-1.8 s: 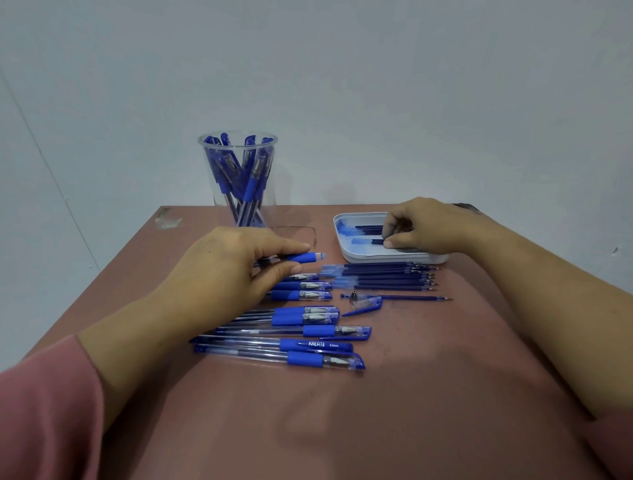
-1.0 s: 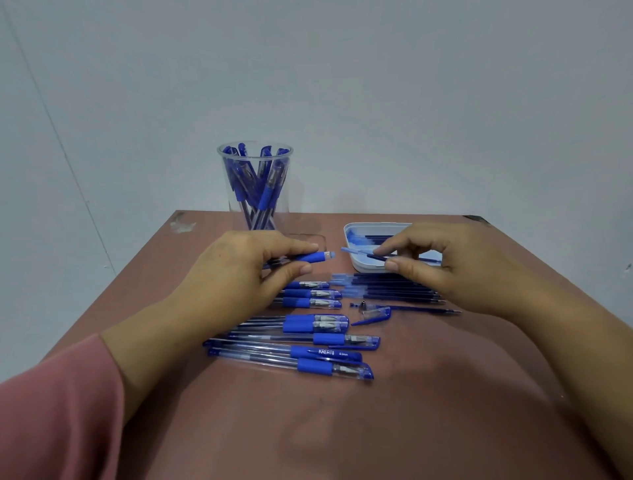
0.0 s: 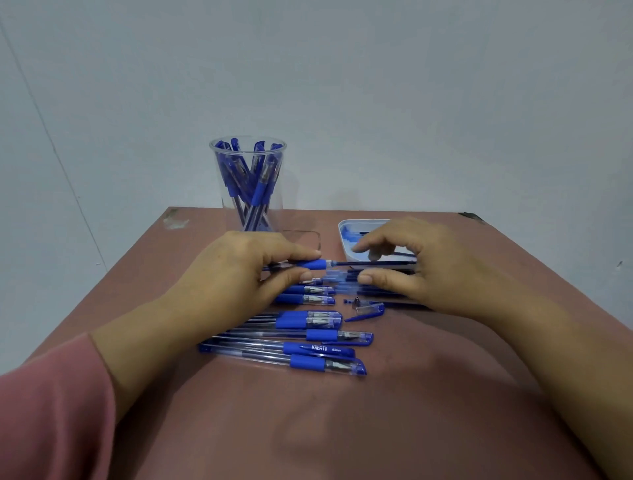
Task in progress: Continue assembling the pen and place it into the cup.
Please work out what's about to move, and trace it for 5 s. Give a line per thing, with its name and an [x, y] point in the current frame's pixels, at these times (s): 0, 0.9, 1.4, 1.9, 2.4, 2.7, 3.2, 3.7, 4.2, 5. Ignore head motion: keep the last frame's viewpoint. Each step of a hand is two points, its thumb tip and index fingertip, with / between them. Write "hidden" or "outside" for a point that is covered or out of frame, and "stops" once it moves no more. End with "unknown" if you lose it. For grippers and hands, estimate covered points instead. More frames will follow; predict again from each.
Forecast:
blue ink refill: [371, 263] [342, 262] [338, 262] [338, 262] [338, 259] [337, 259] [335, 255] hidden hidden hidden
silver pen tip cone: [356, 303] [356, 303] [356, 303] [356, 303] [356, 303] [353, 299] [345, 255] [341, 258] [338, 259] [342, 263]
right hand: [360, 275]/[350, 251] [360, 265]/[357, 261] [358, 295]/[340, 292] [351, 300]/[334, 298] [355, 286]/[336, 284] [353, 290]/[340, 290] [351, 252]/[339, 247] [337, 263]/[327, 237] [340, 259]/[337, 249] [341, 267]/[336, 251]

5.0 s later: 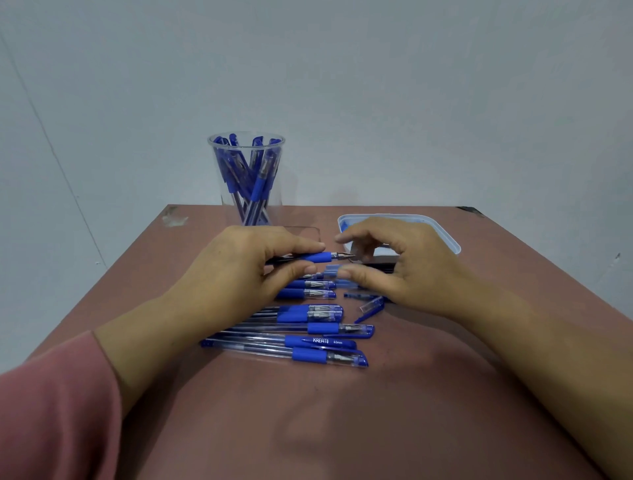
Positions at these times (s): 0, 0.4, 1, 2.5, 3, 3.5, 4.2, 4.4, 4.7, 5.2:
clear pen with blue grip: [294, 258] [297, 259] [291, 257] [360, 203] [296, 114] [252, 167] stops
clear pen cap with blue clip: [371, 309] [371, 309] [363, 292] [419, 187] [333, 84] [260, 135] stops
clear pen with blue grip: [281, 339] [281, 339] [281, 339] [281, 339] [281, 339] [281, 339] [281, 339] [281, 339] [306, 333] [318, 268]
clear pen cap with blue clip: [333, 343] [333, 343] [333, 343] [333, 343] [333, 343] [333, 343] [348, 338] [352, 336] [359, 333] [367, 265]
capped blue gel pen: [286, 352] [286, 352] [286, 352] [286, 352] [286, 352] [286, 352] [291, 374] [290, 366] [295, 351] [285, 336]
left hand: [316, 266]/[329, 242] [319, 265]/[327, 243] [308, 265]/[321, 243] [310, 326]/[291, 261] [308, 318]/[293, 255] [309, 315]/[292, 254] [300, 308]/[286, 255] [299, 310]/[287, 258] [302, 304]/[287, 257] [322, 278]/[324, 240]
right hand: [341, 260]/[335, 244] [339, 257]/[337, 250] [365, 293]/[364, 285] [398, 187]/[400, 181] [326, 88]/[344, 68] [282, 134]/[277, 117] [324, 401]/[338, 367] [326, 379]/[334, 365] [336, 352]/[339, 346] [362, 264]/[361, 261]

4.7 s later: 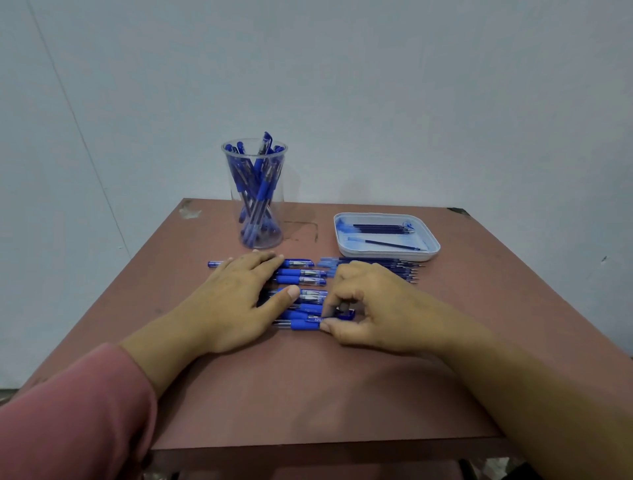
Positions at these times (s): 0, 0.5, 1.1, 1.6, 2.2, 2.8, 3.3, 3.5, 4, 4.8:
clear pen with blue grip: [295, 308] [306, 259] [307, 246] [312, 249] [288, 249] [300, 262] [300, 261] [299, 262] [299, 261] [287, 252]
clear pen cap with blue clip: [341, 314] [350, 258] [345, 241] [341, 246] [354, 288] [361, 301] stops
silver pen tip cone: hidden hidden hidden hidden [324, 244] [333, 258] [334, 258] [332, 260] [335, 260] [349, 277]
capped blue gel pen: [287, 324] [279, 312] stops
left hand: [295, 287]/[286, 249] [311, 267]/[316, 236] [330, 256]/[331, 234] [324, 248]/[337, 235] [303, 255]/[320, 236] [319, 268]/[337, 251] [316, 269]/[333, 249] [318, 271]/[335, 251] [316, 270]/[333, 250] [304, 257]/[318, 240]
right hand: [320, 327]/[323, 322] [346, 257]/[344, 255] [344, 244]/[339, 233] [342, 243]/[339, 241] [355, 286]/[354, 279] [335, 255]/[337, 262] [336, 265]/[338, 259] [336, 253]/[335, 259] [332, 261]/[332, 255] [352, 273]/[341, 278]

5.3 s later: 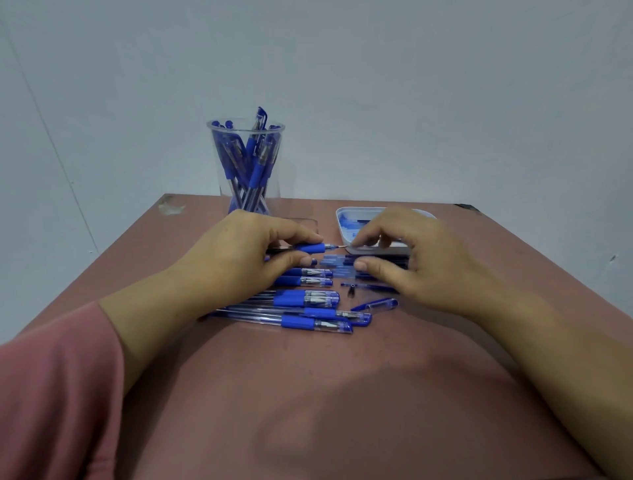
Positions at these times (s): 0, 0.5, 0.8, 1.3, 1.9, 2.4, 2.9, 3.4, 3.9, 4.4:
blue ink refill: [338, 246] [352, 247] [361, 243] [372, 246] [384, 243] [387, 266] [386, 278] stops
blue ink refill: hidden hidden hidden hidden hidden [393, 239] [393, 239] [385, 235] [380, 220] [374, 227]
left hand: [311, 257]/[327, 235] [316, 261]/[334, 237] [313, 260]/[332, 238] [314, 261]/[333, 240] [307, 255]/[322, 238] [304, 250]/[322, 233] [306, 252]/[322, 234] [306, 252]/[322, 232] [303, 245]/[319, 227] [302, 245]/[317, 226]
right hand: [355, 259]/[349, 243] [355, 254]/[351, 236] [373, 248]/[368, 243] [360, 252]/[348, 237] [391, 245]/[375, 242] [393, 265]/[386, 266] [404, 224]/[397, 221] [393, 231]/[394, 230] [381, 232]/[372, 227] [382, 235]/[373, 230]

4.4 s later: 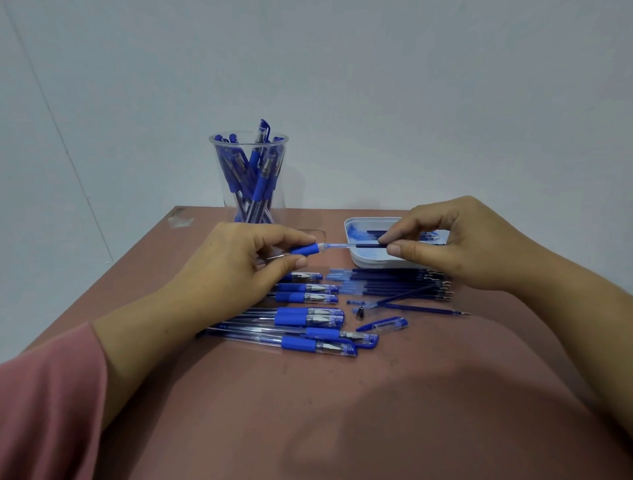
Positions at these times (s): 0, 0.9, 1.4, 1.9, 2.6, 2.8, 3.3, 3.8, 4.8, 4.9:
clear pen with blue grip: [286, 254] [297, 267] [300, 268] [297, 264] [295, 262] [298, 264] [301, 266] stops
silver pen tip cone: [360, 313] [360, 313] [360, 313] [360, 313] [373, 258] [358, 259] [349, 262] [343, 262] stops
blue ink refill: [376, 245] [370, 266] [357, 267] [342, 265] [340, 260] [342, 263] hidden hidden hidden hidden
left hand: [305, 260]/[321, 240] [321, 276]/[337, 252] [323, 277]/[340, 253] [322, 275]/[338, 253] [316, 273]/[333, 252] [321, 274]/[340, 255] stops
right hand: [390, 250]/[380, 244] [378, 271]/[373, 264] [361, 276]/[353, 266] [367, 277]/[355, 259] [373, 259]/[370, 254] [362, 262]/[361, 252] [350, 272]/[351, 258] [344, 268]/[336, 256] [343, 262]/[339, 267] [343, 266]/[340, 269]

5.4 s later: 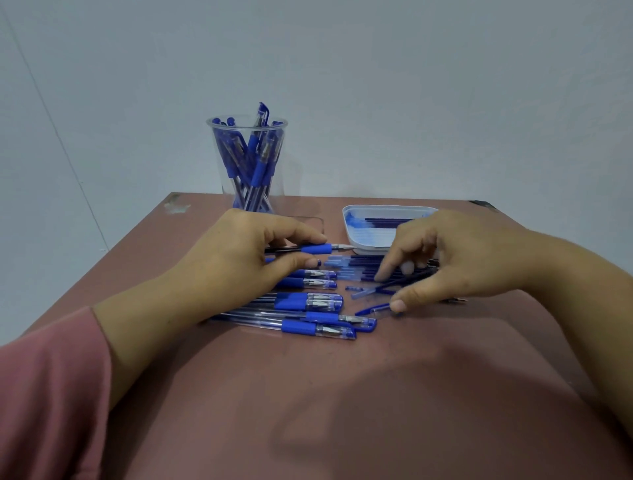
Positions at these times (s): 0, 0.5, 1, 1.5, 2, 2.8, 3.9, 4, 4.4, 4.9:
clear pen with blue grip: [296, 248] [296, 249] [301, 252] [302, 248] [343, 212] [270, 112] hidden hidden hidden hidden
clear pen cap with blue clip: [379, 309] [380, 243] [351, 249] [352, 241] [399, 201] [299, 66] hidden hidden hidden hidden
capped blue gel pen: [283, 283] [283, 283] [283, 283] [283, 283] [283, 283] [283, 283] [283, 283] [278, 282] [289, 273] [322, 240]
left hand: [319, 261]/[331, 238] [320, 263]/[332, 240] [325, 261]/[338, 239] [323, 263]/[333, 232] [302, 333]/[274, 237] [305, 334]/[273, 241] [304, 339]/[277, 245] [304, 339]/[278, 244] [309, 327]/[283, 233] [345, 254]/[345, 233]
right hand: [386, 307]/[372, 281] [375, 255]/[376, 246] [346, 259]/[343, 246] [343, 250]/[335, 241] [386, 206]/[380, 197] [301, 68]/[295, 43] [324, 285]/[319, 278] [320, 287]/[317, 278] [337, 271]/[335, 268] [358, 230]/[357, 225]

